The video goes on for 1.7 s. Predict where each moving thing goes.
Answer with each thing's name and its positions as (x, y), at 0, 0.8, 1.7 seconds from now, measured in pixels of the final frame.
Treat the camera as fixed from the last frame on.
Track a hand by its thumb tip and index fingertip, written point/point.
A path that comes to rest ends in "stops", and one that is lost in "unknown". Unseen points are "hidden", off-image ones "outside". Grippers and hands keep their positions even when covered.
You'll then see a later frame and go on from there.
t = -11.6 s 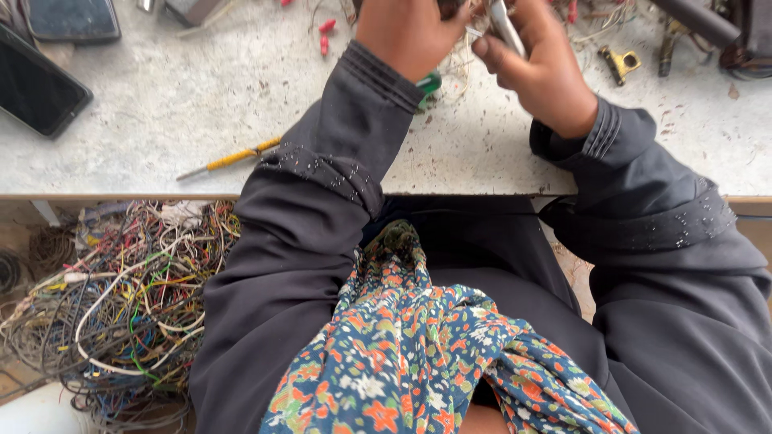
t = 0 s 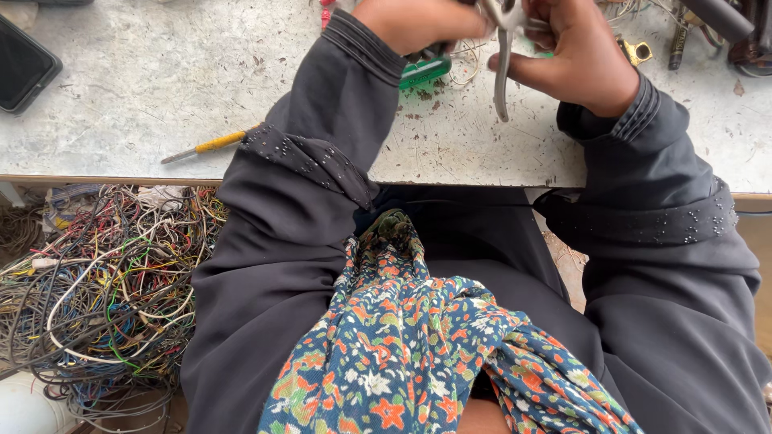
silver metal pliers: (505, 27) (510, 8) (515, 10)
left hand: (489, 43)/(483, 22) outside/(488, 4) (501, 51)/(495, 13)
right hand: (502, 65)/(517, 25) (481, 61)/outside (502, 28)/outside

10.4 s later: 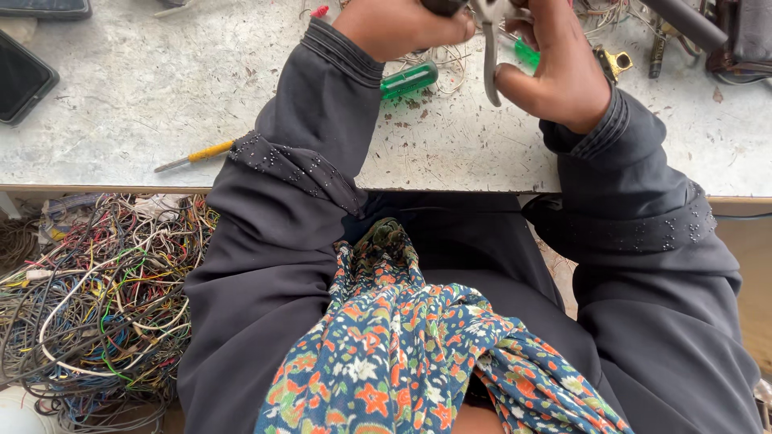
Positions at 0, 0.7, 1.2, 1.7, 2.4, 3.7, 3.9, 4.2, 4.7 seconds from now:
silver metal pliers: (490, 22) (498, 36) (495, 20) (485, 29) (499, 251) (471, 275) (475, 277) (461, 279) (448, 261)
small black cylindrical motor: (444, 5) hidden hidden (418, 34) (430, 236) (438, 292) (439, 295) (430, 269) (409, 263)
right hand: (510, 66)/outside (533, 41)/(528, 39) (504, 23)/(504, 22) (514, 0)/(513, 12) (473, 306)/(515, 250) (456, 314)/(452, 256) (472, 307)/(467, 269) (458, 300)/(470, 276) (460, 260)/(456, 252)

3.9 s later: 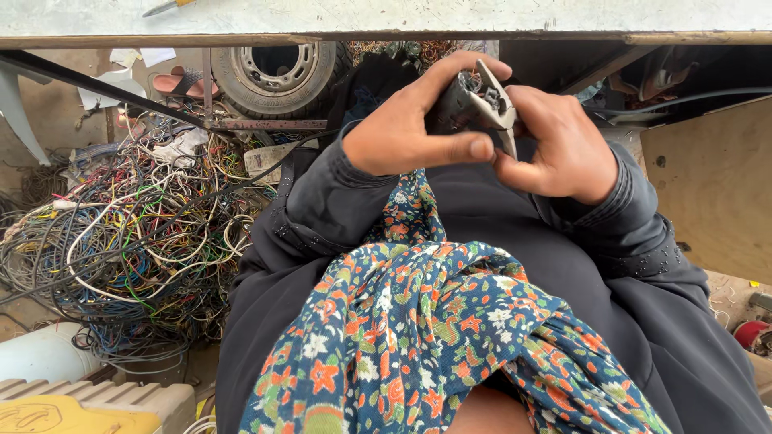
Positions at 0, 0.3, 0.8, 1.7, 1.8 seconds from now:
silver metal pliers: (503, 116) (487, 123) (472, 91) (482, 108) (480, 128)
small black cylindrical motor: (461, 102) (451, 97) (427, 74) (434, 84) (440, 105)
left hand: (487, 154)/(494, 73) (491, 105)/(476, 91) (464, 73)/(458, 63) (451, 103)/(449, 69) (457, 129)/(458, 97)
right hand: (499, 154)/(494, 109) (482, 152)/(497, 117) (485, 104)/(482, 57) (480, 152)/(478, 137) (483, 166)/(477, 159)

